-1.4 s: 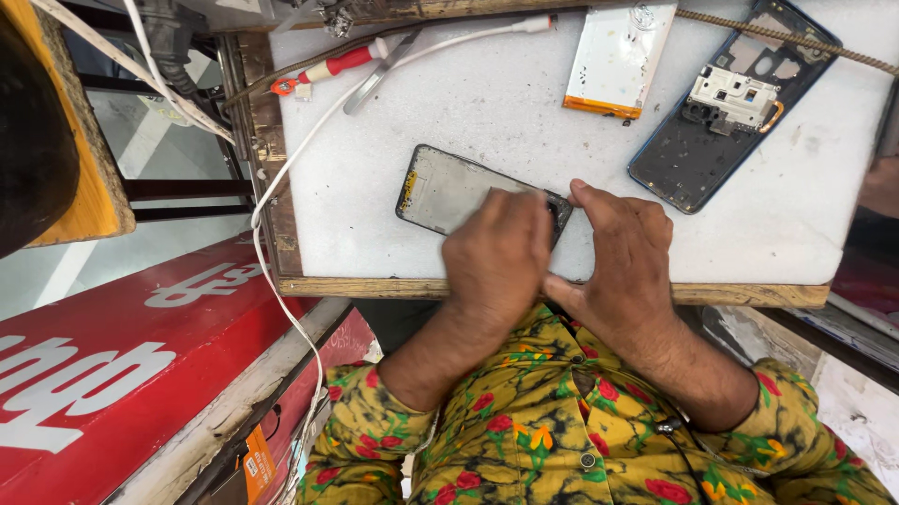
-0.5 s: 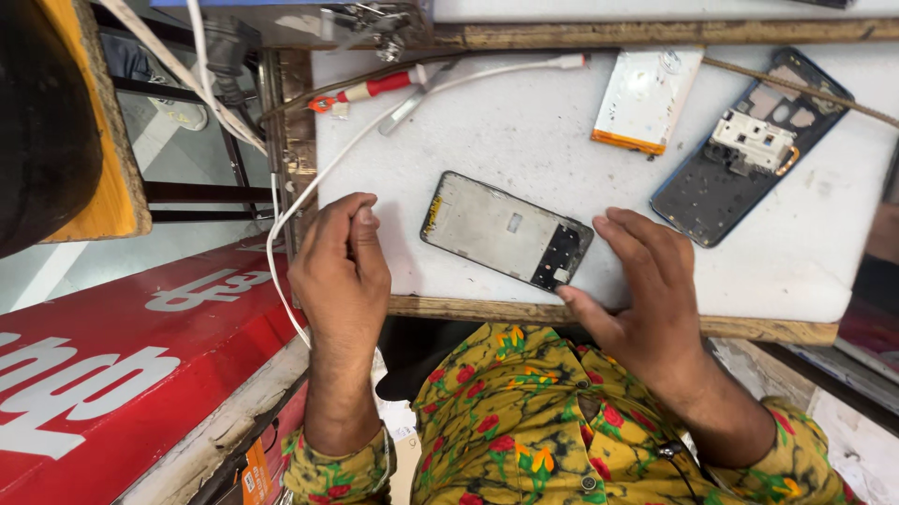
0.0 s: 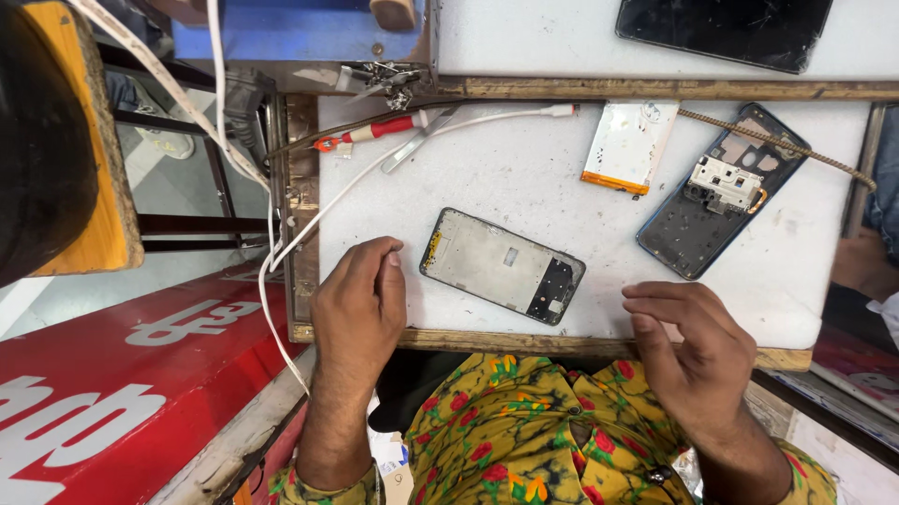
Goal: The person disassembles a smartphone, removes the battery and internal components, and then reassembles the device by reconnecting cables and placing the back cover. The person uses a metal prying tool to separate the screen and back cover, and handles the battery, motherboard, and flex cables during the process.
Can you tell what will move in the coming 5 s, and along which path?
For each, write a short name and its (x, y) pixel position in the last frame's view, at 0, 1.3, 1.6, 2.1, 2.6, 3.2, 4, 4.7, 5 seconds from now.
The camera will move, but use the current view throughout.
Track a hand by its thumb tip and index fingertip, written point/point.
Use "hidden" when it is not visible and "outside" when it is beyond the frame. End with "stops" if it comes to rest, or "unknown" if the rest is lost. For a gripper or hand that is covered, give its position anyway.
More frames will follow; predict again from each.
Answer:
left hand: (391, 256)/(390, 242) (585, 271)/(584, 255) (587, 272)/(588, 259) (582, 268)/(579, 263) (586, 275)/(583, 269) (582, 269)/(576, 268) stops
right hand: (639, 310)/(637, 308) (583, 329)/(609, 263) (581, 324)/(605, 266) (574, 330)/(602, 265) (575, 327)/(602, 266) (570, 329)/(603, 265) (575, 327)/(603, 267) (571, 327)/(604, 266) (568, 335)/(604, 266)

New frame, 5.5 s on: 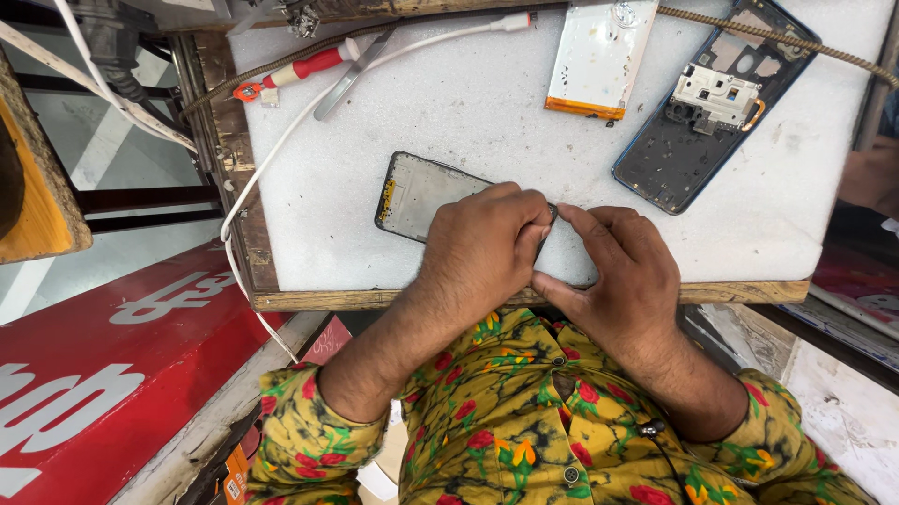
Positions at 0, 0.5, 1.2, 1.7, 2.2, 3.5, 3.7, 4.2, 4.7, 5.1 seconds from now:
phone frame with grey metal plate: (458, 205) (456, 209) (449, 211) (446, 214) (455, 225) stops
small metal blade: hidden hidden (466, 234) (450, 232) (448, 261) hidden hidden hidden hidden hidden
small metal blade: hidden hidden hidden hidden hidden hidden hidden (198, 61) (270, 64) (380, 173)
left hand: (543, 226)/(538, 224) (540, 218)/(539, 203) (450, 249)/(452, 206) (446, 250)/(446, 217) (435, 266)/(432, 241) (314, 143)/(304, 130) (264, 59)/(242, 43) (213, 74)/(211, 72) (271, 77)/(273, 74) (382, 214)/(379, 203)
right hand: (540, 278)/(566, 208) (533, 283)/(569, 206) (530, 273)/(522, 259) (499, 287)/(501, 208) (518, 269)/(489, 212) (500, 280)/(505, 285) (501, 276)/(508, 280) (503, 275)/(509, 268) (501, 279)/(499, 262) (509, 272)/(508, 265)

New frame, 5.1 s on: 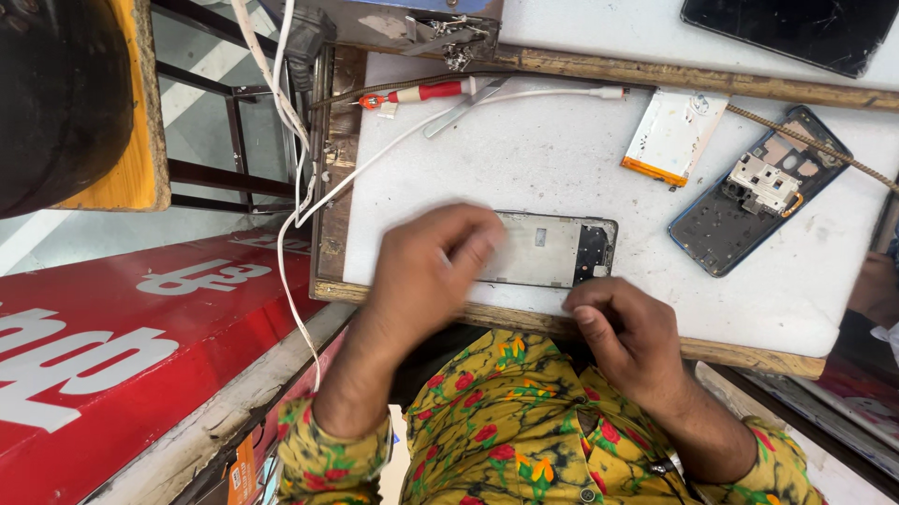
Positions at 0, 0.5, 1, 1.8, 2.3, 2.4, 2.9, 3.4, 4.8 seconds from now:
phone frame with grey metal plate: (537, 250) (537, 250) (537, 250) (525, 260) (519, 257) stops
small metal blade: (496, 197) (568, 314) (556, 310) (479, 224) (467, 200) stops
left hand: (491, 233)/(489, 223) (549, 321)/(557, 301) (559, 319)/(559, 295) (476, 226)/(472, 211) (462, 208)/(458, 198) stops
right hand: (577, 307)/(576, 300) (586, 311)/(570, 318) (578, 313)/(575, 307) (546, 319)/(576, 238) (540, 322)/(572, 246) (540, 322)/(572, 247) (538, 319)/(568, 246) stops

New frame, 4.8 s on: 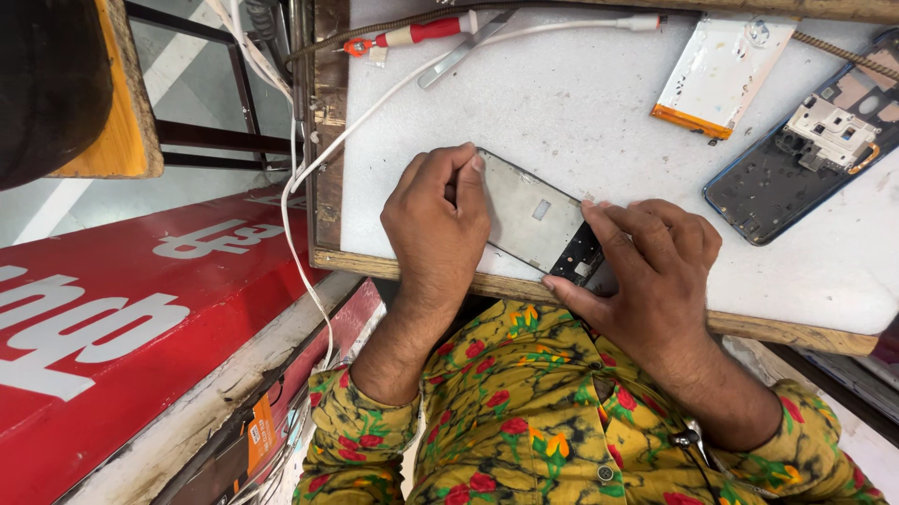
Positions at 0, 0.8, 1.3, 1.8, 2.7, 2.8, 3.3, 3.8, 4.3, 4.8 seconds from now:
phone frame with grey metal plate: (534, 219) (535, 226) (542, 222) (550, 218) stops
left hand: (474, 162)/(469, 153) (474, 167)/(470, 148) (583, 300)/(586, 288) (628, 245)/(631, 229) (637, 251)/(644, 229) (628, 259)/(647, 235) (617, 252)/(641, 232) (627, 247)/(643, 231) (612, 257)/(635, 237) (613, 256)/(634, 238)
right hand: (555, 290)/(589, 210) (552, 291)/(590, 209) (621, 309)/(630, 303) (601, 310)/(614, 277) (607, 301)/(679, 271) (608, 301)/(680, 269) (602, 301)/(681, 267) (606, 302)/(668, 236) (605, 301)/(652, 235) (605, 302)/(649, 235)

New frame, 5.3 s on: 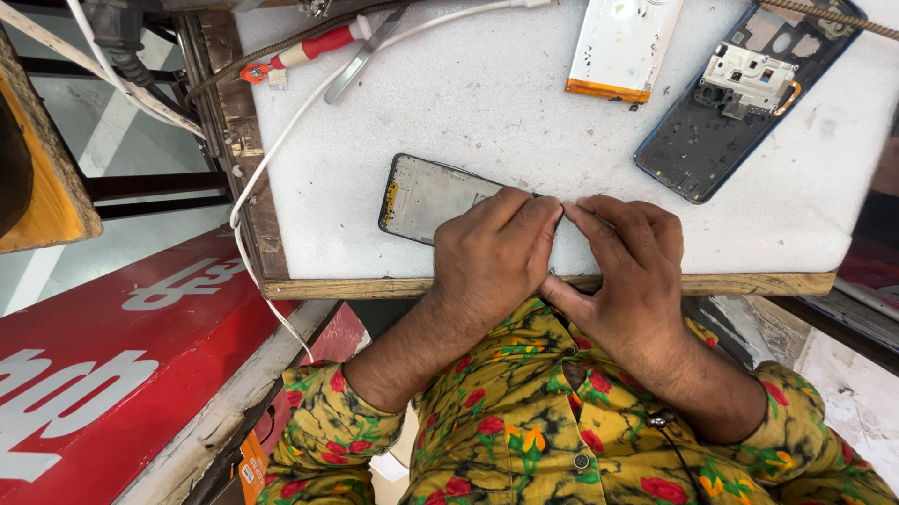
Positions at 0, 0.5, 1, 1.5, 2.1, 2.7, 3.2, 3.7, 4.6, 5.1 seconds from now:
phone frame with grey metal plate: (464, 209) (461, 211) (460, 217) (450, 219) (441, 220) (423, 221) (427, 219) (427, 219) (483, 220) (458, 211)
crumpled pink patterned cloth: hidden hidden hidden hidden hidden hidden hidden hidden (519, 172) (368, 134)
left hand: (550, 218)/(548, 202) (550, 219)/(544, 208) (494, 199)/(486, 196) (407, 172)/(400, 171) (359, 175)/(351, 175) (328, 222)/(324, 204) (354, 188)/(337, 155) (373, 225)/(367, 205) (484, 195)/(495, 180) (374, 157)/(378, 143)
right hand: (544, 283)/(569, 208) (545, 283)/(567, 208) (523, 282)/(554, 202) (519, 281)/(546, 204) (516, 279)/(542, 200) (520, 255)/(518, 208) (742, 95)/(749, 102) outside (524, 313)/(505, 283) (514, 317)/(501, 285)

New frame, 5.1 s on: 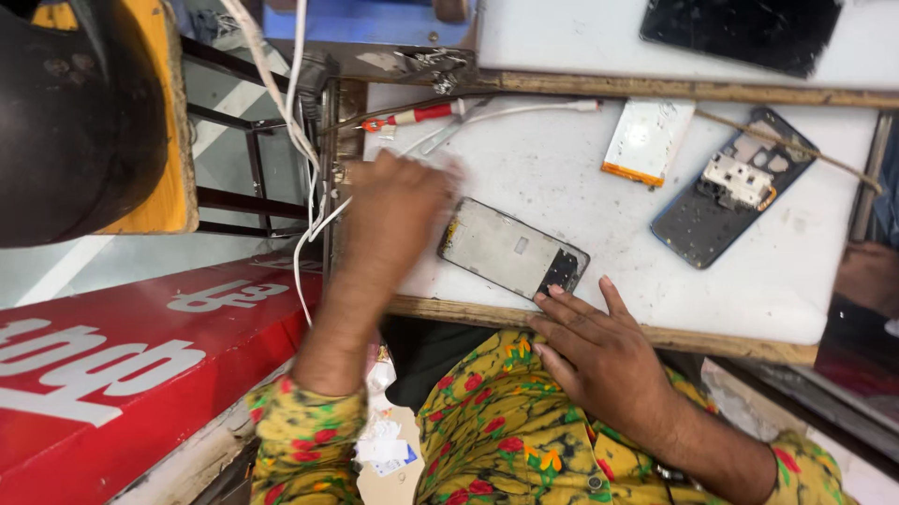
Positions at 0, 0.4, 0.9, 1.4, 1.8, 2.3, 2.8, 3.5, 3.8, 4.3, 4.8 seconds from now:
phone frame with grey metal plate: (513, 252) (509, 258) (507, 253) (505, 253) (505, 257) (506, 254) (508, 251) (483, 253) (485, 256) (561, 218) (529, 250)
small metal blade: (400, 226) (400, 226) (400, 226) (400, 226) hidden hidden hidden (404, 235) (409, 238) (467, 238) (531, 238)
crumpled pink patterned cloth: (447, 182) (412, 180) (457, 228) (439, 257) (462, 242) (469, 206) (483, 215) (512, 157) stops
left hand: (450, 201)/(455, 190) (430, 190)/(425, 172) (442, 241)/(449, 232) (426, 269)/(444, 250) (435, 257)/(449, 238) (469, 218)/(479, 204) (496, 230)/(509, 216) (396, 245)/(389, 229) (404, 248)/(400, 237) (495, 270)/(495, 262) (527, 239)/(518, 232)
right hand: (542, 352)/(534, 322) (536, 356)/(530, 326) (535, 353)/(531, 325) (536, 354)/(531, 327) (533, 357)/(526, 326) (533, 359)/(528, 326) (534, 373)/(526, 326) (520, 299)/(514, 237) (515, 297)/(510, 215) (541, 278)/(561, 244) (587, 294)/(612, 224)

